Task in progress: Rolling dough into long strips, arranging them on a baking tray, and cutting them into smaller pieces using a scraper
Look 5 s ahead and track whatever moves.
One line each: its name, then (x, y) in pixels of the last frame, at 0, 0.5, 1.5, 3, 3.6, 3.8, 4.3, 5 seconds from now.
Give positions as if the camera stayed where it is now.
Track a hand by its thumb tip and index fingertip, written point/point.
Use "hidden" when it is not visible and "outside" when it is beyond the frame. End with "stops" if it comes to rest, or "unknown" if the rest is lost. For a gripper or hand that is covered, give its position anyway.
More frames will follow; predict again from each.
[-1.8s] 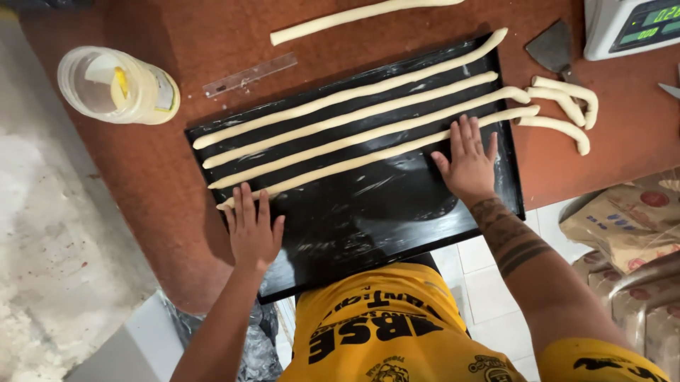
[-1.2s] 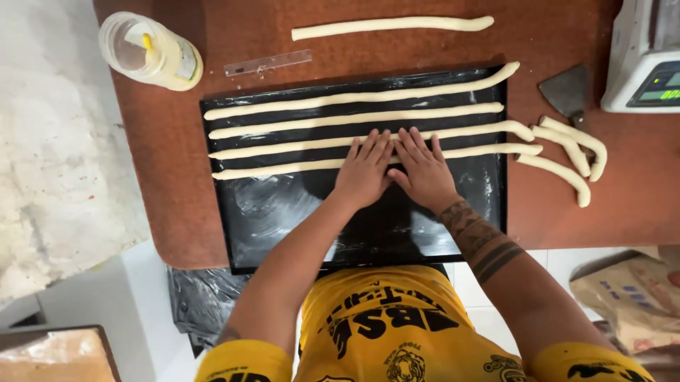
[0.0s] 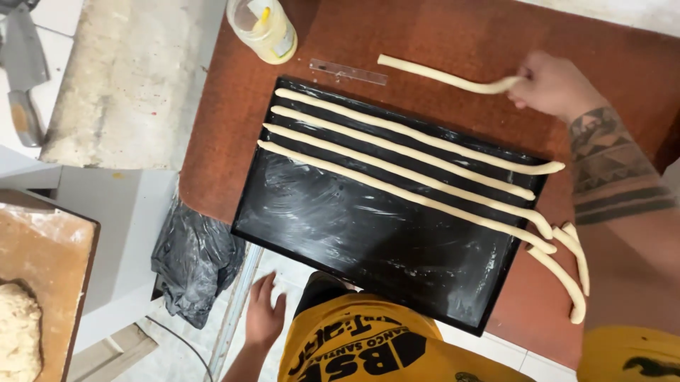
long dough strip: (457, 81) (347, 61) (362, 211) (358, 199) (353, 198) (355, 200) stops
left hand: (281, 293)/(274, 271) (309, 170)/(265, 110) (275, 191)/(270, 184) (263, 169)/(262, 162) (259, 165)/(260, 157) (260, 167)/(260, 155) (281, 174)/(287, 158) (389, 216)/(394, 207)
right hand: (515, 88)/(519, 85) (407, 63)/(417, 65) (419, 242)/(423, 232) (335, 197)/(338, 187) (345, 198)/(345, 188) (355, 202)/(355, 192) (413, 225)/(417, 212) (441, 237)/(445, 226)

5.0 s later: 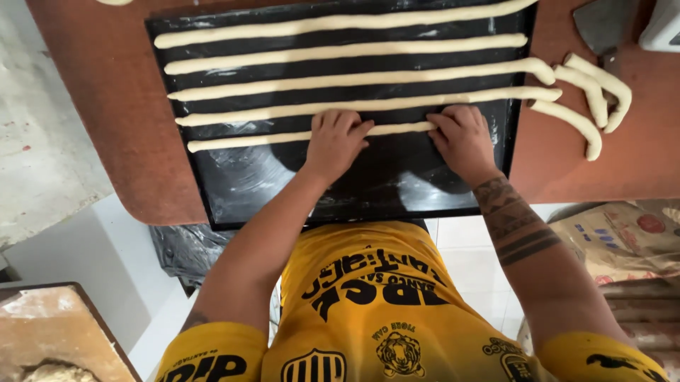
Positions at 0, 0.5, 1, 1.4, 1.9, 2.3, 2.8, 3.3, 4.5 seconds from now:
long dough strip: (324, 135) (331, 136) (335, 134) (332, 135) (319, 134) (317, 137) (308, 138) (307, 139) (314, 134)
left hand: (366, 140)/(368, 128) (385, 130)/(386, 125) (408, 130)/(411, 122) (414, 159)/(424, 131) (384, 167)/(385, 132) (332, 171)/(321, 134) (296, 171)/(283, 137) (248, 171)/(235, 139) (248, 222)/(213, 207)
right hand: (430, 135)/(431, 121) (435, 131)/(436, 120) (436, 133)/(435, 120) (416, 158)/(426, 122) (393, 159)/(403, 126) (336, 163)/(347, 127) (285, 169)/(295, 131) (330, 150)/(346, 117) (551, 137)/(569, 128)

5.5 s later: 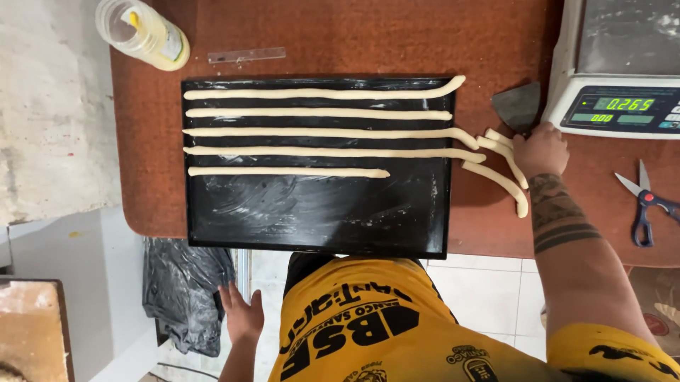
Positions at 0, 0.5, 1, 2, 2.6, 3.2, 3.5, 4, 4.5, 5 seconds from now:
metal scraper with wooden handle: (521, 111) (553, 115) (586, 182) hidden (302, 182) (275, 170) (320, 192) (319, 180) (407, 189) (270, 167)
clear plastic ruler: (246, 55) (246, 55) (246, 55) (256, 54) (260, 207) (238, 188) (238, 179) (233, 178) stops
short bent dough piece: (507, 141) (518, 145) (536, 146) stops
left hand: (257, 292)/(230, 282) (260, 286)/(234, 274) (251, 257)/(240, 241) (242, 61)/(239, 55) (243, 210)/(250, 201) (222, 189)/(226, 190) (223, 180)/(229, 181) (219, 179)/(222, 181) stops
right hand: (519, 137)/(540, 133) (542, 127)/(555, 123) (559, 195)/(575, 198) unknown

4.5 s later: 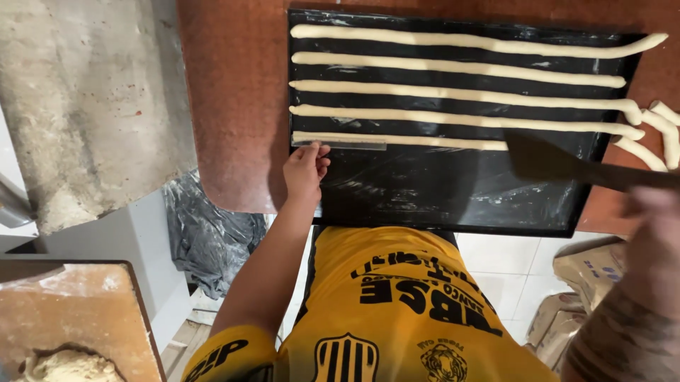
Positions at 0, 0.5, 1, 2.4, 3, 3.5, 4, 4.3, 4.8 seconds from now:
metal scraper with wooden handle: (568, 168) (458, 149) (433, 135) (430, 129) (435, 89) (435, 74) (444, 46) stops
right hand: (637, 204)/(647, 201) (455, 147)/(462, 136) (427, 135)/(432, 124) (427, 132)/(431, 124) (435, 87)/(439, 80) (435, 69)/(440, 66) (448, 35)/(450, 34) (442, 36)/(444, 36) (448, 31)/(449, 33)

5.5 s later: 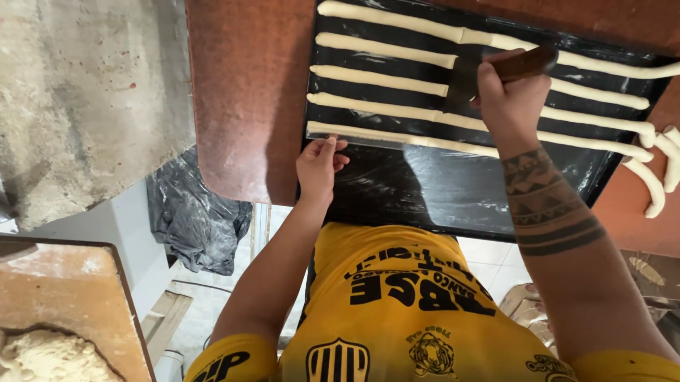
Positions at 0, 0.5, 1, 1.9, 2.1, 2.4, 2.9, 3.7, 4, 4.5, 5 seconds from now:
metal scraper with wooden handle: (478, 74) (472, 72) (465, 113) (454, 138) (451, 138) (446, 135) (444, 162) (472, 179) (498, 208) (577, 226) (603, 224)
clear plastic ruler: (356, 141) (355, 140) (355, 141) (356, 141) (356, 141) (355, 141) (356, 142) (357, 140) (351, 148) (470, 171) (466, 157)
left hand: (333, 137)/(338, 144) (333, 137)/(339, 145) (333, 138)/(340, 144) (333, 139)/(339, 143) (333, 139)/(338, 142) (333, 139)/(339, 143) (333, 139)/(339, 145) (333, 139)/(337, 144) (328, 147)/(332, 148) (446, 167)/(445, 170) (444, 156)/(443, 158)
right hand: (485, 64)/(481, 66) (481, 61)/(476, 65) (471, 105)/(470, 100) (458, 133)/(459, 129) (455, 135)/(455, 130) (451, 132)/(453, 130) (447, 161)/(448, 155) (480, 180)/(483, 172) (500, 211)/(505, 205) (593, 230)/(594, 224) (617, 224)/(618, 219)

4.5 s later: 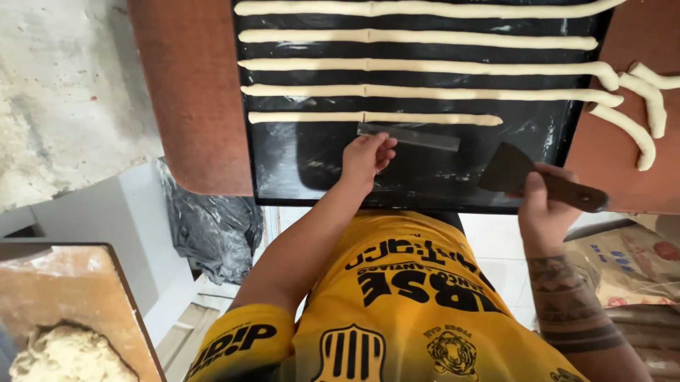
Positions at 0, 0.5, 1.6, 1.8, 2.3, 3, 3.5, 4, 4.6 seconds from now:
metal scraper with wooden handle: (518, 175) (552, 171) (524, 115) (519, 112) (519, 111) (513, 108) (506, 109) (536, 62) (519, 51)
clear plastic ruler: (409, 137) (411, 127) (411, 126) (412, 126) (411, 127) (403, 138) (370, 159) (364, 167) (356, 169)
left hand: (384, 136)/(386, 140) (388, 128)/(389, 131) (387, 128)/(389, 130) (387, 128)/(389, 129) (387, 128)/(389, 131) (380, 141)/(381, 143) (348, 164)/(348, 165) (339, 176)/(342, 177) (330, 178)/(334, 179)
right hand: (533, 175)/(536, 170) (566, 169)/(567, 164) (530, 109)/(533, 102) (525, 107)/(528, 101) (529, 104)/(529, 99) (518, 103)/(520, 98) (508, 104)/(511, 101) (544, 54)/(547, 50) (526, 39)/(531, 36)

